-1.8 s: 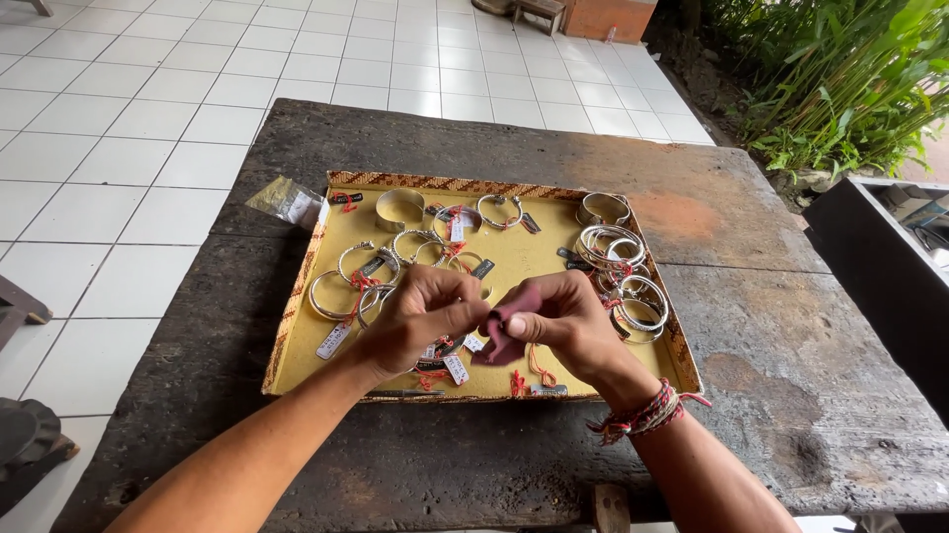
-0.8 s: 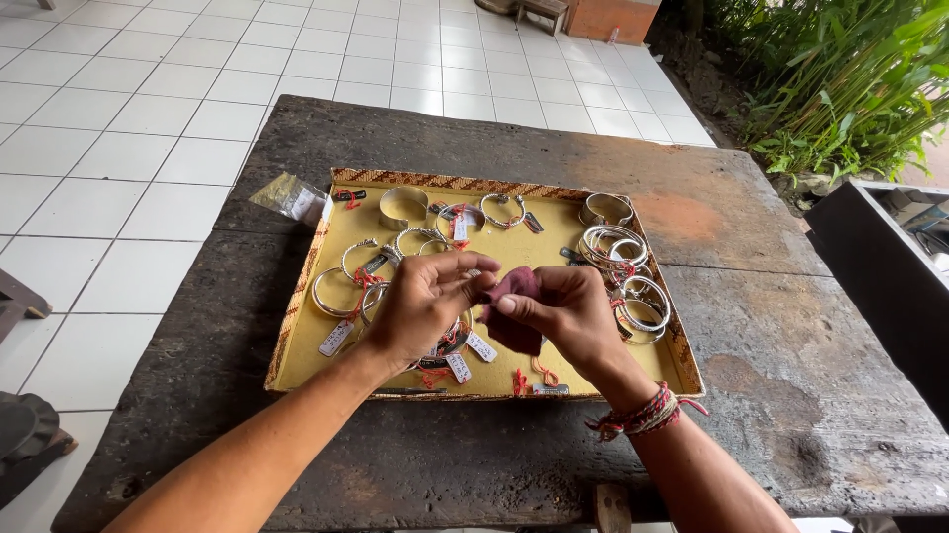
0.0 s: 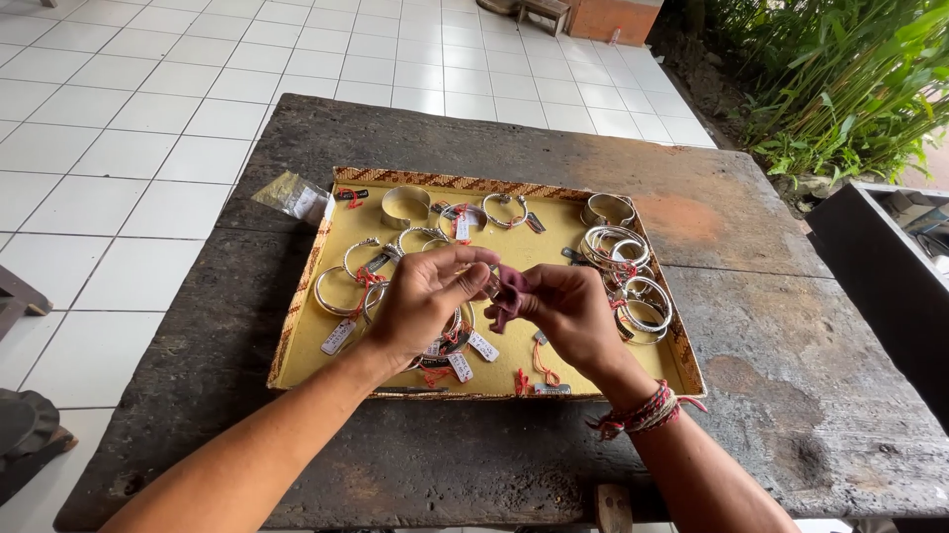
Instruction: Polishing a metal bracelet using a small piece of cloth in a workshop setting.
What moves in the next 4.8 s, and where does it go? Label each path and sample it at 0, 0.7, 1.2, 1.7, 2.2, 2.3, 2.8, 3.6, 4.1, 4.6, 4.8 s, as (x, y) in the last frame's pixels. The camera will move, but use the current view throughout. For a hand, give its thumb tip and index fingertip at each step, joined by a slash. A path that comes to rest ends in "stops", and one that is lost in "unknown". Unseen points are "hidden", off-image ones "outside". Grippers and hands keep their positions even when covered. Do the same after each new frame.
maroon polishing cloth: (507, 293) (512, 284) (510, 284) (512, 287) (517, 306) (510, 307) (502, 306) (526, 289) (513, 314) stops
left hand: (488, 266)/(501, 255) (490, 281)/(502, 271) (502, 277)/(508, 266) (502, 279)/(507, 261) (484, 255)/(511, 264) (497, 268)/(516, 266) (496, 277)/(504, 275) (470, 246)/(488, 263) (486, 267)/(501, 279) (490, 266)/(499, 254) (503, 281)/(506, 262)
right hand: (480, 303)/(490, 306) (485, 302)/(498, 307) (488, 298)/(500, 295) (487, 301)/(500, 294) (498, 308)/(498, 311) (494, 307)/(496, 305) (483, 308)/(493, 312) (514, 283)/(518, 302) (489, 313)/(495, 325) (490, 311)/(484, 311) (492, 311)/(494, 313)

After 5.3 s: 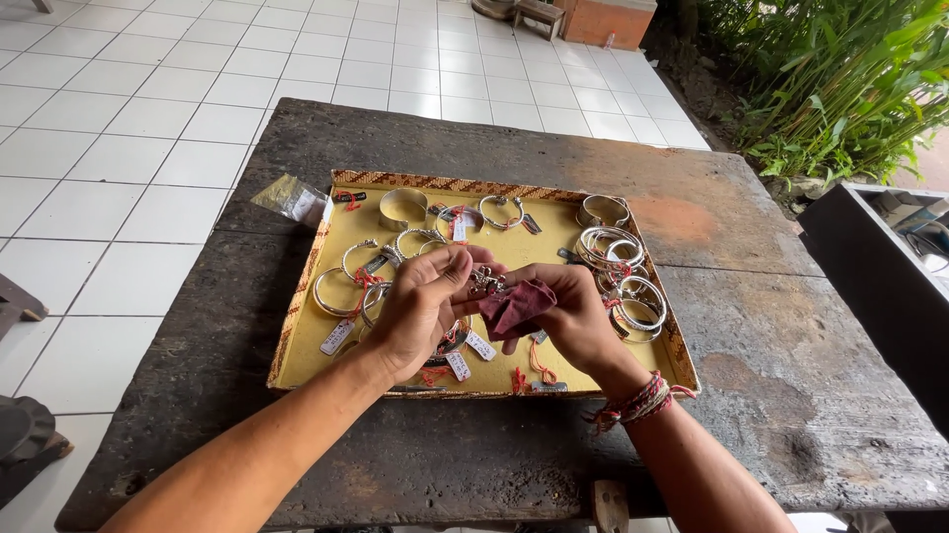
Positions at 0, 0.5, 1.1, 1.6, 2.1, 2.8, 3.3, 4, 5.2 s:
maroon polishing cloth: (516, 308) (514, 321) (527, 318) (523, 325) (513, 332) (521, 322) (512, 331) (508, 322) (504, 316)
left hand: (470, 249)/(490, 254) (477, 257)/(496, 260) (492, 270)/(504, 258) (501, 289)/(506, 264) (484, 262)/(503, 259) (503, 284)/(515, 266) (471, 252)/(502, 261) (493, 270)/(496, 250) (481, 258)/(479, 247)
right hand: (502, 302)/(489, 298) (501, 304)/(499, 307) (501, 306)/(512, 326) (497, 318)/(514, 317) (501, 308)/(504, 313) (514, 295)/(527, 317) (493, 311)/(500, 315) (497, 310)/(499, 318) (496, 313)/(485, 309)

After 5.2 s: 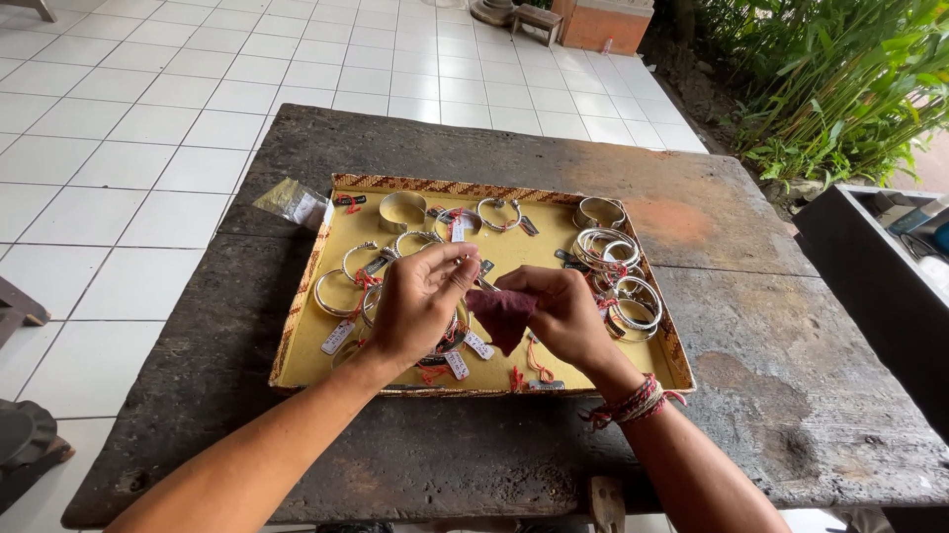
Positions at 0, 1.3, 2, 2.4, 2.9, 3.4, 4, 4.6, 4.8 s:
maroon polishing cloth: (501, 315) (513, 325) (513, 331) (512, 332) (499, 326) (507, 329) (504, 333) (505, 323) (509, 326)
silver bracelet with flower ornament: (474, 277) (486, 283) (487, 288) (489, 291) (480, 285) stops
left hand: (478, 258)/(477, 248) (471, 251)/(489, 257) (474, 257)/(492, 257) (489, 268)/(492, 259) (497, 282)/(492, 264) (469, 247)/(484, 248) (483, 262)/(492, 254) (482, 262)/(490, 254) (475, 252)/(487, 249)
right hand: (494, 312)/(483, 308) (506, 308)/(497, 312) (498, 317)/(498, 318) (498, 312)/(502, 316) (484, 314)/(482, 321) stops

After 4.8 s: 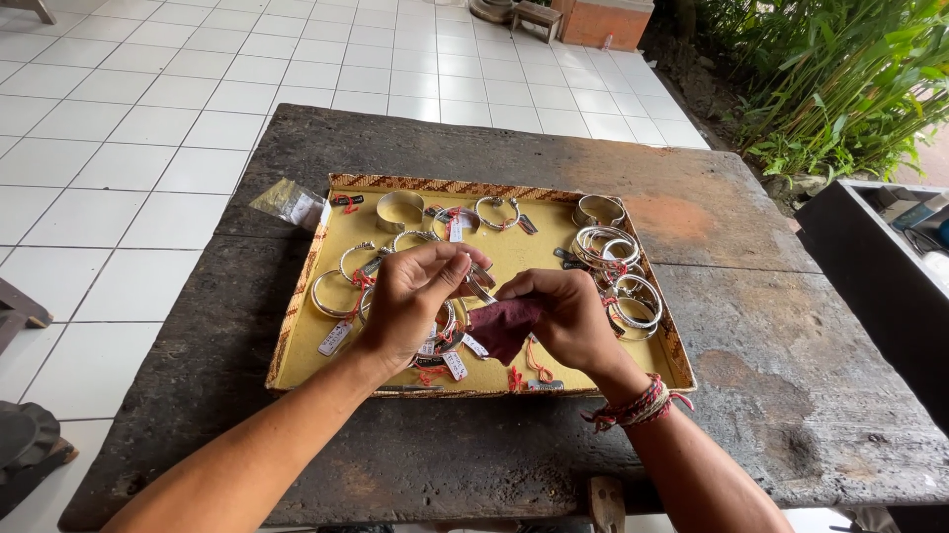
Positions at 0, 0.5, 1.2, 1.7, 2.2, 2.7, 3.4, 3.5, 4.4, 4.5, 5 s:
maroon polishing cloth: (506, 326) (502, 328) (508, 327) (511, 320) (504, 316) (519, 316) (504, 318) (505, 315) (521, 312) (522, 312) (522, 322)
left hand: (471, 251)/(484, 249) (481, 261)/(485, 251) (467, 250)/(480, 257) (477, 259)/(478, 250) (487, 273)/(480, 256) (492, 283)/(499, 255) (493, 278)/(489, 260) (495, 282)/(492, 264) (461, 251)/(475, 237) (460, 252)/(478, 245) (474, 259)/(491, 248)
right hand: (485, 319)/(485, 317) (488, 314)/(495, 311) (502, 304)/(500, 301) (498, 304)/(500, 302) (491, 302)/(496, 309) (511, 295)/(515, 310) (486, 304)/(489, 305) (482, 304)/(485, 299) (513, 284)/(511, 283) (514, 286)/(514, 283) (511, 298)/(511, 298)

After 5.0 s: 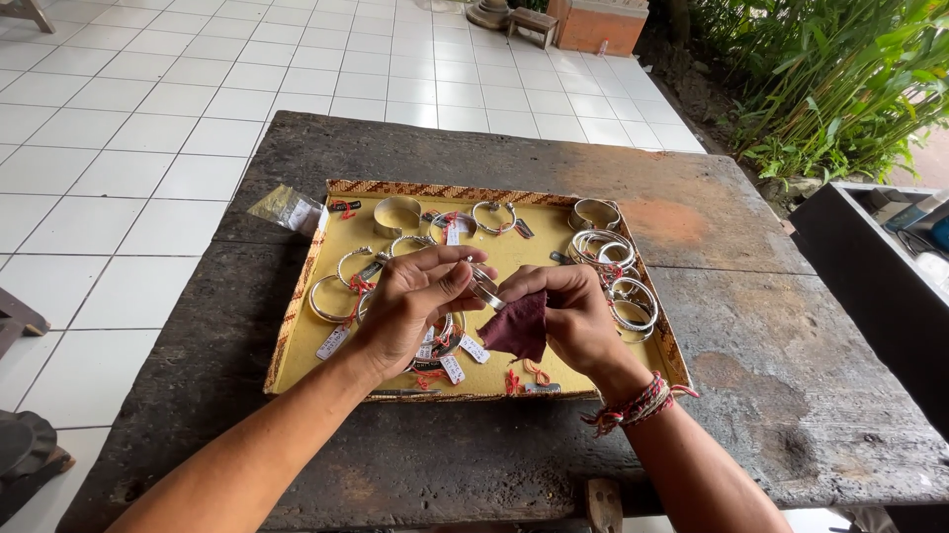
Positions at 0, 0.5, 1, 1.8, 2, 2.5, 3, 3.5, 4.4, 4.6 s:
maroon polishing cloth: (517, 326) (493, 324) (491, 335) (510, 319) (510, 327) (521, 297) (507, 303) (499, 290) (511, 300) (528, 323)
silver bracelet with flower ornament: (483, 287) (467, 280) (473, 283) (492, 292) (490, 303) (501, 282) (503, 291) (507, 291) (496, 283) (497, 301)
left hand: (470, 264)/(486, 253) (490, 288)/(481, 262) (486, 285)/(481, 263) (492, 314)/(505, 273) (496, 320)/(510, 295) (495, 300)/(498, 270) (492, 292)/(503, 306) (501, 299)/(500, 316) (483, 286)/(490, 304) (481, 298)/(486, 315)
right hand: (507, 302)/(507, 302) (487, 308)/(488, 295) (485, 311)/(488, 306) (513, 295)/(507, 280) (526, 299)/(506, 286) (542, 280)/(529, 265) (536, 282)/(536, 285) (526, 288)/(521, 276) (513, 289)/(505, 273) (518, 308)/(516, 301)

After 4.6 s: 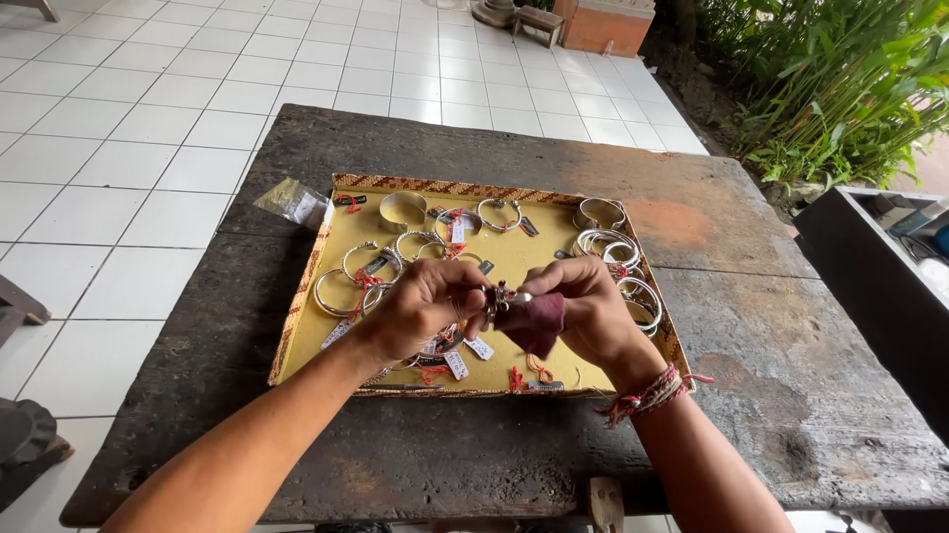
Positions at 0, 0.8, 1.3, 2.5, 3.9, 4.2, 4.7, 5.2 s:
maroon polishing cloth: (534, 321) (536, 338) (560, 351) (555, 339) (532, 342) (536, 325) (527, 337) (556, 295)
silver bracelet with flower ornament: (503, 299) (504, 318) (512, 330) (512, 317) (508, 323) (510, 309) (502, 321) (512, 316)
left hand: (487, 296)/(491, 313) (500, 329)/(497, 338) (493, 331)/(503, 339) (493, 323)/(503, 330) (503, 331)/(507, 341) (497, 318)/(499, 327) (504, 332)/(506, 344) (499, 322)/(502, 332)
right hand: (524, 307)/(522, 299) (515, 321)/(523, 337) (535, 336)/(534, 344) (534, 321)/(536, 325) (518, 346)/(531, 343) (521, 317)/(522, 330) (530, 319)/(536, 340) (559, 275)/(547, 278)

